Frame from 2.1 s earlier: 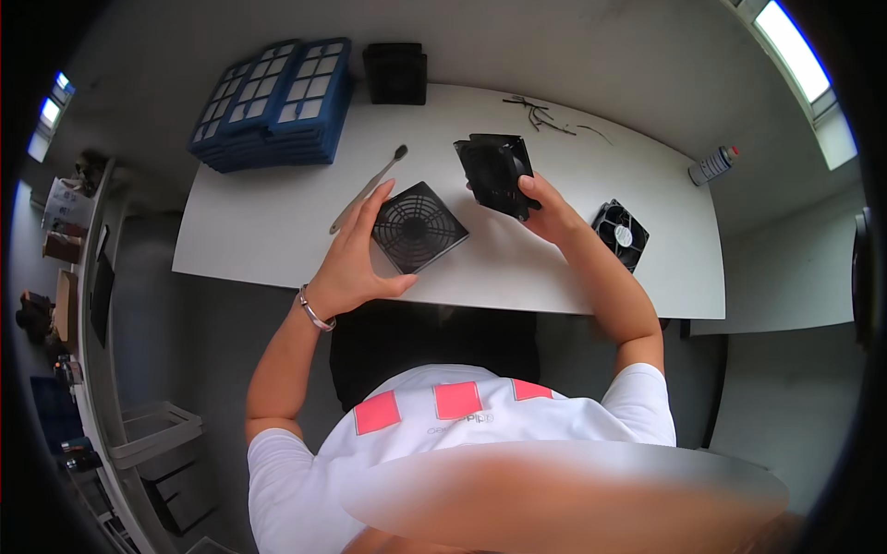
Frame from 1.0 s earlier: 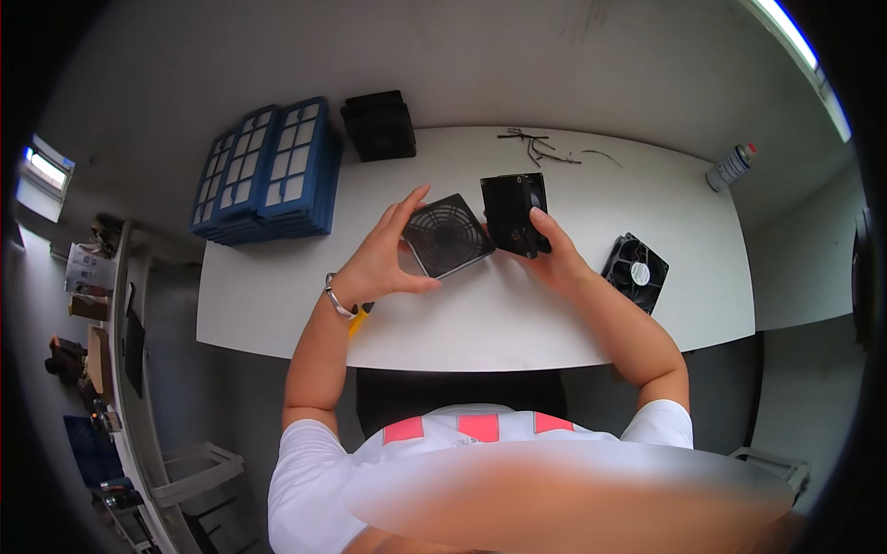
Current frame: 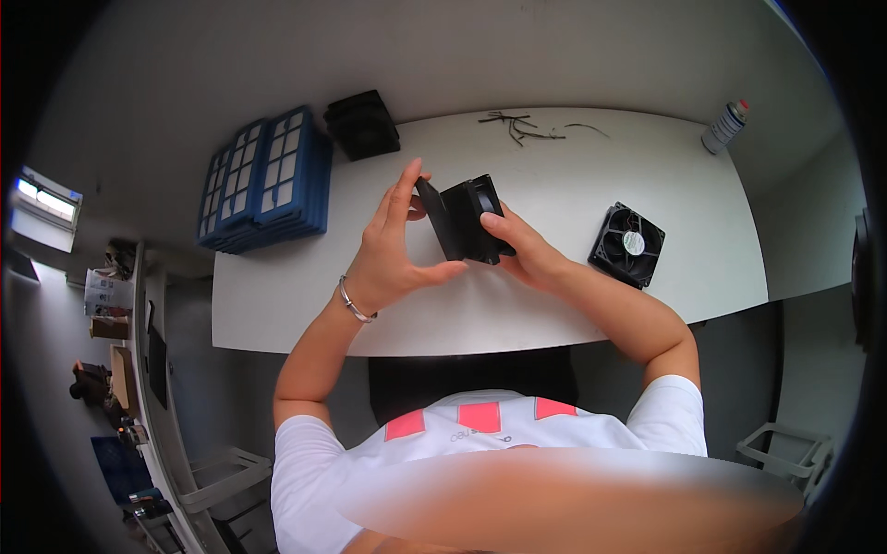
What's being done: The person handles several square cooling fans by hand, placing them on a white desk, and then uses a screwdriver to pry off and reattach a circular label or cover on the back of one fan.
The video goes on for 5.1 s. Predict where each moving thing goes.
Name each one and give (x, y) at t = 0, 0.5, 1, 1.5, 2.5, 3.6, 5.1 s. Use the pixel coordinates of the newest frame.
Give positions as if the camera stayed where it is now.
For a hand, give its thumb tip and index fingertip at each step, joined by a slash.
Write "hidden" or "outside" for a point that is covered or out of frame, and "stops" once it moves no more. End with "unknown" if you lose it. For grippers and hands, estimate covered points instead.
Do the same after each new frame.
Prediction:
black square fan grille: (438, 219) (457, 225) (470, 238) (479, 233) (482, 245) (492, 241) (493, 204)
black cooling fan with green-dot label: (474, 217) (480, 224) (486, 239) (480, 236) (480, 226) (490, 226) (506, 203)
left hand: (464, 271)/(416, 158) (489, 282)/(458, 167) (498, 293)/(466, 183) (452, 229)/(418, 171) (463, 255)/(458, 220) (476, 254)/(466, 217) (499, 263)/(470, 215)
right hand: (483, 214)/(464, 201) (477, 212)/(458, 206) (480, 215)/(447, 248) (509, 236)/(463, 234) (490, 246)/(495, 217) (490, 247)/(494, 207) (546, 168)/(505, 175)

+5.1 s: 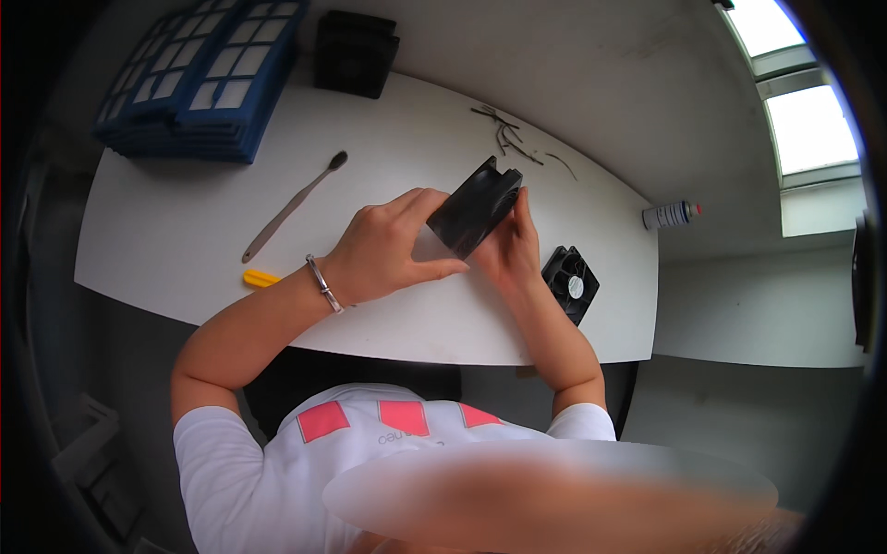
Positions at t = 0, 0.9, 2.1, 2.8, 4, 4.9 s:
black square fan grille: (463, 202) (444, 225) hidden hidden (417, 222) (448, 212)
black cooling fan with green-dot label: (478, 208) (445, 245) (444, 214) (442, 212) (440, 231) (450, 216)
left hand: (455, 269)/(442, 207) (449, 283)/(444, 214) (421, 200)/(416, 185) (446, 246)/(423, 152) (424, 288)/(438, 169) (430, 266)/(446, 151)
right hand: (525, 188)/(481, 176) (487, 204)/(421, 215) (499, 186)/(463, 177) (478, 192)/(441, 189) (451, 245)/(431, 189) (485, 205)/(443, 203)

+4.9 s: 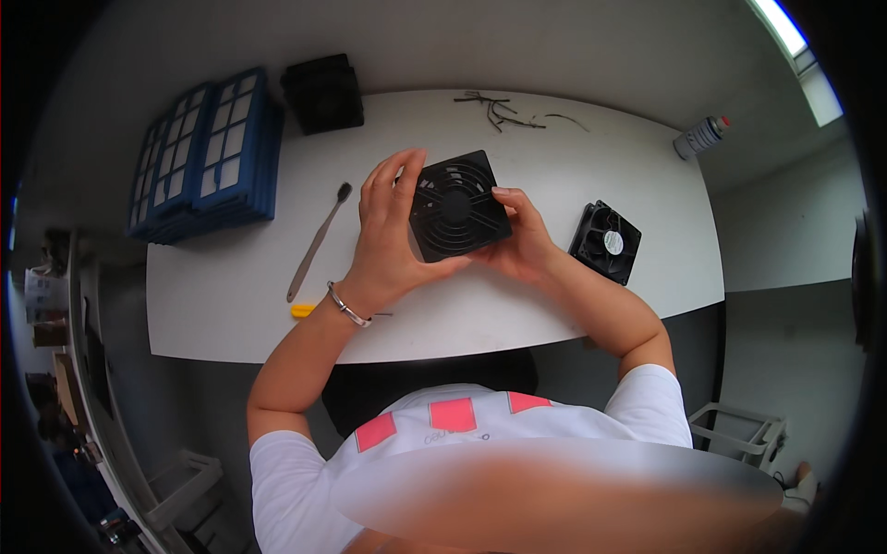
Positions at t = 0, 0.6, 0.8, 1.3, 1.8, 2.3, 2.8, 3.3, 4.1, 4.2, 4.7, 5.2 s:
black square fan grille: (456, 206) (452, 200) (450, 209) hidden hidden hidden hidden hidden hidden hidden hidden (444, 225)
black cooling fan with green-dot label: (459, 209) (454, 203) (450, 212) (452, 211) (440, 210) (441, 233) (455, 244) (464, 259) (456, 273) (460, 269) (457, 271) (434, 235)
small black cooling fan: (607, 242) (607, 242) (607, 242) (607, 242) (607, 242) (607, 242) (606, 242) (537, 280) (534, 289) (536, 285) (511, 289) (511, 289)
left hand: (456, 261)/(423, 153) (456, 250)/(403, 150) (442, 211)/(407, 159) (446, 267)/(452, 200) (437, 265)/(418, 160) (433, 279)/(430, 181) (443, 284)/(449, 191) (435, 292)/(466, 201) (430, 309)/(457, 220) (429, 311)/(457, 221) (374, 231)/(370, 184) (386, 236)/(375, 180)
right hand: (491, 189)/(453, 199) (480, 192)/(451, 195) (480, 199)/(451, 199) (464, 228)/(445, 178) (494, 208)/(482, 148) (478, 218)/(456, 174) (594, 280)/(623, 207) (528, 314)/(569, 230) (528, 334)/(564, 234) (524, 327)/(556, 236) (498, 327)/(518, 226) (447, 244)/(429, 201)

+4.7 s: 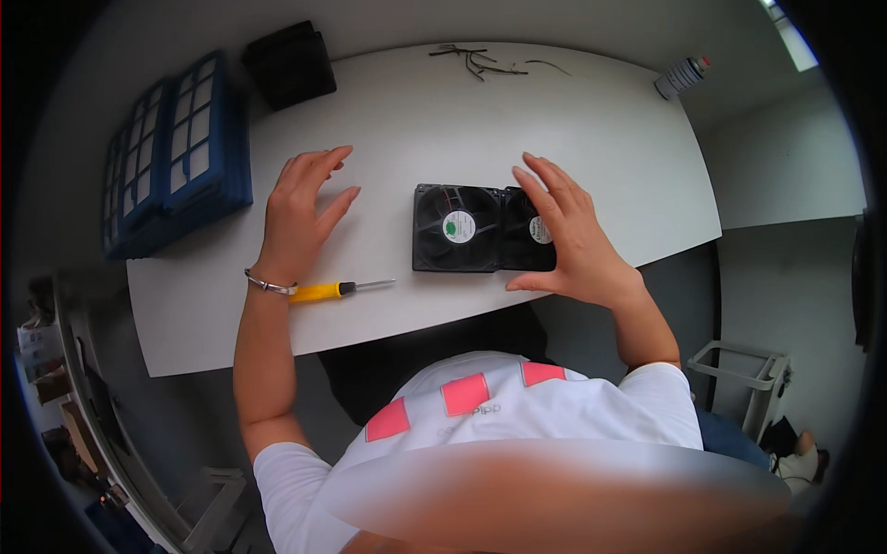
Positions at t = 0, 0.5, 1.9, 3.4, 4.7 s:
black square fan grille: hidden (438, 179) (406, 167) (397, 173) (390, 219)
black cooling fan with green-dot label: (457, 227) (428, 191) (406, 170) (398, 176) (390, 232)
black cooling fan with white label: (287, 58) (287, 58) (287, 58) (287, 58) (460, 148)
left hand: (361, 200)/(350, 150) (375, 202)/(355, 144) (412, 246)/(353, 130) (382, 181)/(365, 142) (359, 248)/(368, 215)
right hand: (507, 281)/(516, 171) (445, 197)/(417, 157) (441, 153)/(397, 143) (410, 114)/(415, 71) (517, 155)/(505, 145)

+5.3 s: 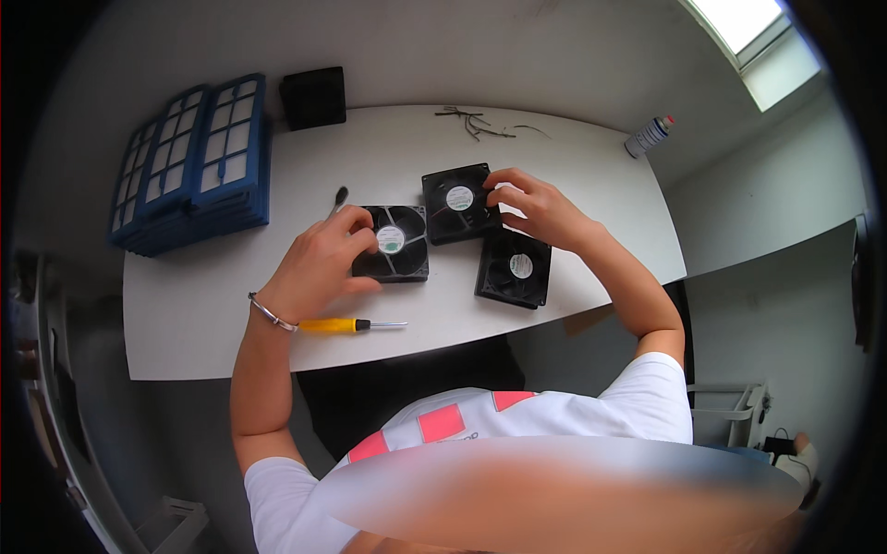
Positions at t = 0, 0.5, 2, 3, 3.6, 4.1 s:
black cooling fan with green-dot label: (391, 242) (371, 241) stops
black cooling fan with white label: (459, 202) (448, 241) (445, 249) stops
black cooling fan with white label: (313, 98) (313, 98) (361, 140) (406, 167) (415, 153) (405, 174)
left hand: (369, 288)/(370, 249) (355, 294)/(363, 203) (302, 242)/(300, 215) (310, 224)/(305, 200) (314, 222)/(307, 197) (319, 222)/(316, 200)
right hand: (503, 218)/(494, 204) (498, 259)/(481, 246) (404, 161)/(381, 106) (417, 201)/(402, 116) (418, 186)/(414, 113) (433, 200)/(408, 140)

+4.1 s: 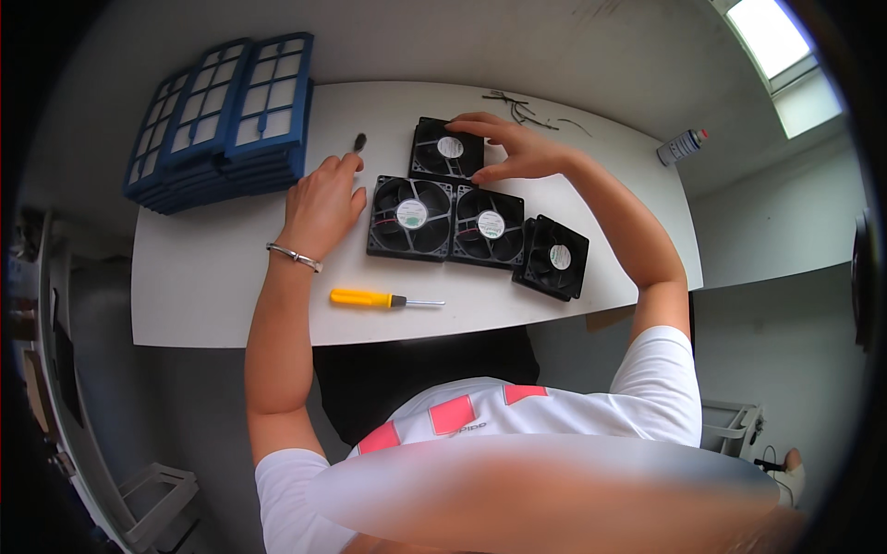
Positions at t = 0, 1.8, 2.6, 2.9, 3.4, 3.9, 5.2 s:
right hand: (473, 181)/(452, 117) (551, 253)/(559, 236) (555, 271)/(563, 239) (556, 271)/(558, 237) (560, 270)/(560, 237) (561, 252)/(566, 232) (494, 280)/(475, 236)

